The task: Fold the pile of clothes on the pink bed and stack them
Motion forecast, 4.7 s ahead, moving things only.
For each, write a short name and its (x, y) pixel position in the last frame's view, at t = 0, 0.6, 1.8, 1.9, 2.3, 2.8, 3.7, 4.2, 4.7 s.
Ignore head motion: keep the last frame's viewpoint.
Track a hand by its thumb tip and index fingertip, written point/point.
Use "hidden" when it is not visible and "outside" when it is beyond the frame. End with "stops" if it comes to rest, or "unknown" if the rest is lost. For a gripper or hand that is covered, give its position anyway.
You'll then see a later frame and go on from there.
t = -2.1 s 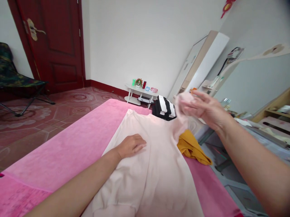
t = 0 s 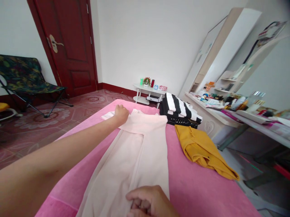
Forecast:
pale pink sweatshirt: (136, 160) (144, 149) (144, 147) (144, 147) (145, 147) (145, 148) (132, 155) (132, 157) (139, 159)
right hand: (128, 215)/(124, 203) (158, 124)/(158, 120) (160, 122)/(162, 120) (161, 119)/(162, 120) (159, 118)/(157, 116) (149, 122)/(151, 118) (147, 138)/(149, 131) (148, 137)/(150, 131) (162, 133)/(160, 131)

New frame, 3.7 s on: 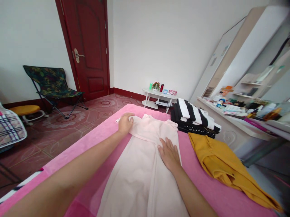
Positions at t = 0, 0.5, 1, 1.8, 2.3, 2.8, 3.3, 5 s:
pale pink sweatshirt: (145, 163) (145, 165) (154, 169) (154, 168) (153, 175) (151, 147) (149, 144) (147, 182)
left hand: (132, 119)/(134, 116) (132, 111)/(132, 111) (140, 177)/(151, 170) outside (171, 167)/(172, 155) (170, 181)/(170, 157) (170, 182)/(166, 151) (107, 206)/(129, 211)
right hand: (160, 146)/(162, 139) (161, 145)/(163, 139) (176, 142)/(174, 139) (172, 145)/(175, 138) (172, 144)/(174, 139) unknown

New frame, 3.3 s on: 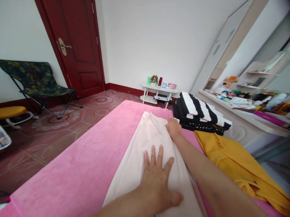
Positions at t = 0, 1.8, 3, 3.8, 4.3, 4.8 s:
pale pink sweatshirt: (152, 148) outside (163, 147) (160, 149) (159, 146) (161, 153)
left hand: (184, 202)/(173, 158) outside (148, 115)/(145, 119) (146, 120)/(141, 121) (143, 127)/(141, 123) (129, 149)/(129, 151)
right hand: (166, 124)/(165, 122) outside (189, 128)/(186, 127) (183, 131)/(185, 132) (182, 137)/(185, 134) (212, 178)/(205, 179)

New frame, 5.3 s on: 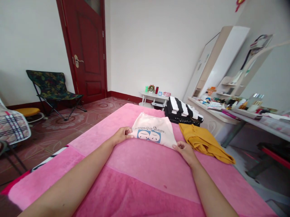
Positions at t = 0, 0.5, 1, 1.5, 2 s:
left hand: (134, 137)/(130, 135) (133, 132)/(129, 132) (132, 131)/(129, 131) (158, 136)/(158, 129) (159, 134)/(158, 128)
right hand: (173, 146)/(178, 149) (178, 143)/(182, 147) (179, 142)/(182, 147) (176, 139)/(176, 137) (156, 128)/(155, 122)

